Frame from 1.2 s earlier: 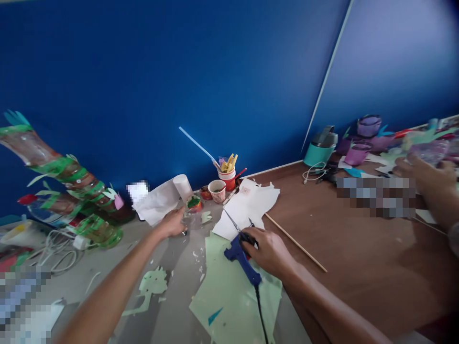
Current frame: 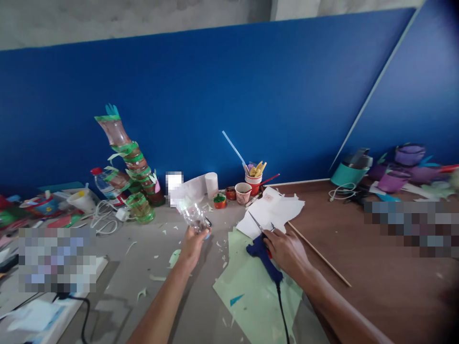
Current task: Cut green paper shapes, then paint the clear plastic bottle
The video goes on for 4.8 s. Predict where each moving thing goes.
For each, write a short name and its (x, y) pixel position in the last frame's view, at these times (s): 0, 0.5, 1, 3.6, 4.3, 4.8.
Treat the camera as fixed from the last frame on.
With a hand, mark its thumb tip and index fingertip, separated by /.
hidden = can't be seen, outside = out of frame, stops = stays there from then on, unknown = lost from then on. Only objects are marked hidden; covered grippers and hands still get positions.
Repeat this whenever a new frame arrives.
long red paintbrush: (265, 184) (265, 184) (262, 184) (258, 171) (259, 170) (265, 163)
right hand: (267, 238)/(264, 236) (253, 229)/(250, 222) (256, 181)/(255, 185) (248, 171)/(250, 170) (247, 176)/(249, 174) (256, 164)/(255, 168)

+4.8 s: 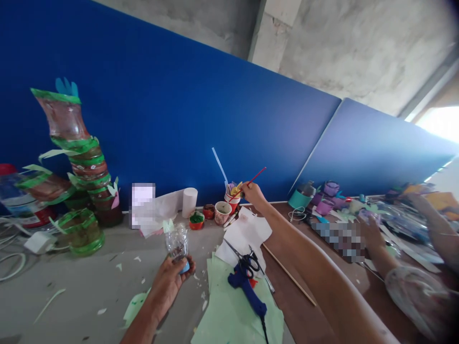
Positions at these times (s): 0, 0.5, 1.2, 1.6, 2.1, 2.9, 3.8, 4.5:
long red paintbrush: (247, 184) hidden hidden (242, 193) (242, 194) (241, 196) (258, 184) (226, 194)

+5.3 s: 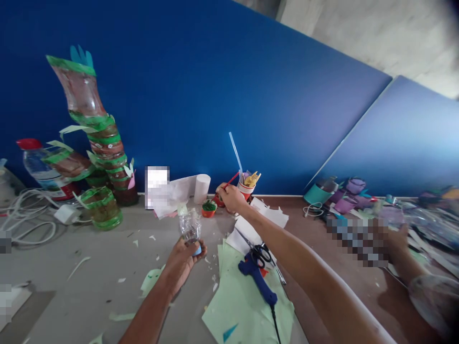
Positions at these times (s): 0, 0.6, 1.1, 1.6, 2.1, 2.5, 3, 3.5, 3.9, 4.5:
long red paintbrush: (228, 184) (228, 184) (231, 189) (236, 184) (232, 187) (228, 189) (229, 186) (245, 181) (269, 209) (250, 223)

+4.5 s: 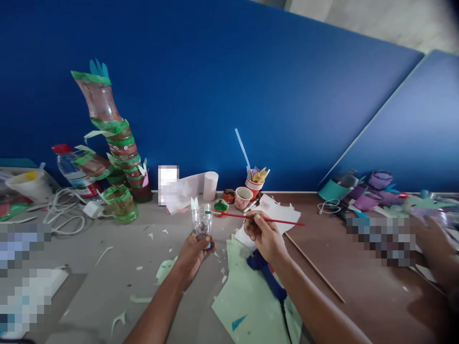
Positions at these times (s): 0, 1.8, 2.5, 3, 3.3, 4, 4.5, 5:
long red paintbrush: (257, 218) (266, 230) (264, 230) (265, 230) (264, 229) (265, 224) (267, 221) (268, 219)
right hand: (255, 215)/(249, 217) (252, 223)/(242, 223) (250, 223)/(241, 224) (252, 223)/(242, 223) (252, 222)/(244, 223) (256, 219)/(248, 219) (259, 215)/(251, 218) (261, 213)/(251, 214)

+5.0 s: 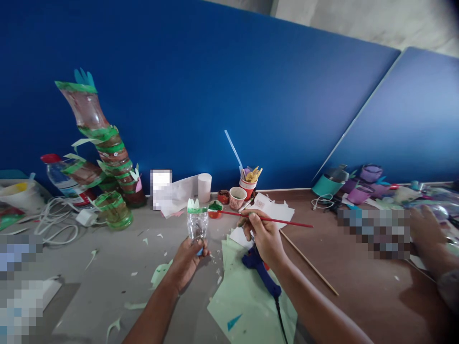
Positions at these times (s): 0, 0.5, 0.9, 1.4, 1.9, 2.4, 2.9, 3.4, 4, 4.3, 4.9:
left hand: (203, 240)/(203, 242) (200, 239)/(200, 245) (197, 238)/(200, 239) (198, 237)/(203, 238) (195, 237)/(201, 240) (190, 238)/(198, 240) (196, 240)/(199, 242) (190, 238)/(198, 240) (198, 239)/(200, 239) (197, 238)/(200, 235) (202, 238)/(200, 235)

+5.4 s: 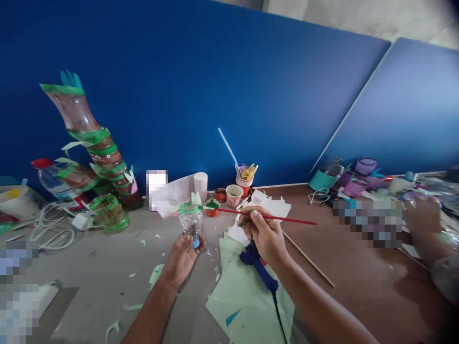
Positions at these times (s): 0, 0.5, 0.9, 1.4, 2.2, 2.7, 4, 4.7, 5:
left hand: (192, 235)/(194, 236) (190, 236)/(196, 234) (189, 237)/(197, 234) (190, 237)/(198, 234) (186, 236)/(198, 230) (185, 234)/(198, 230) (191, 239)/(194, 238) (203, 240)/(202, 239) (206, 241)/(202, 238)

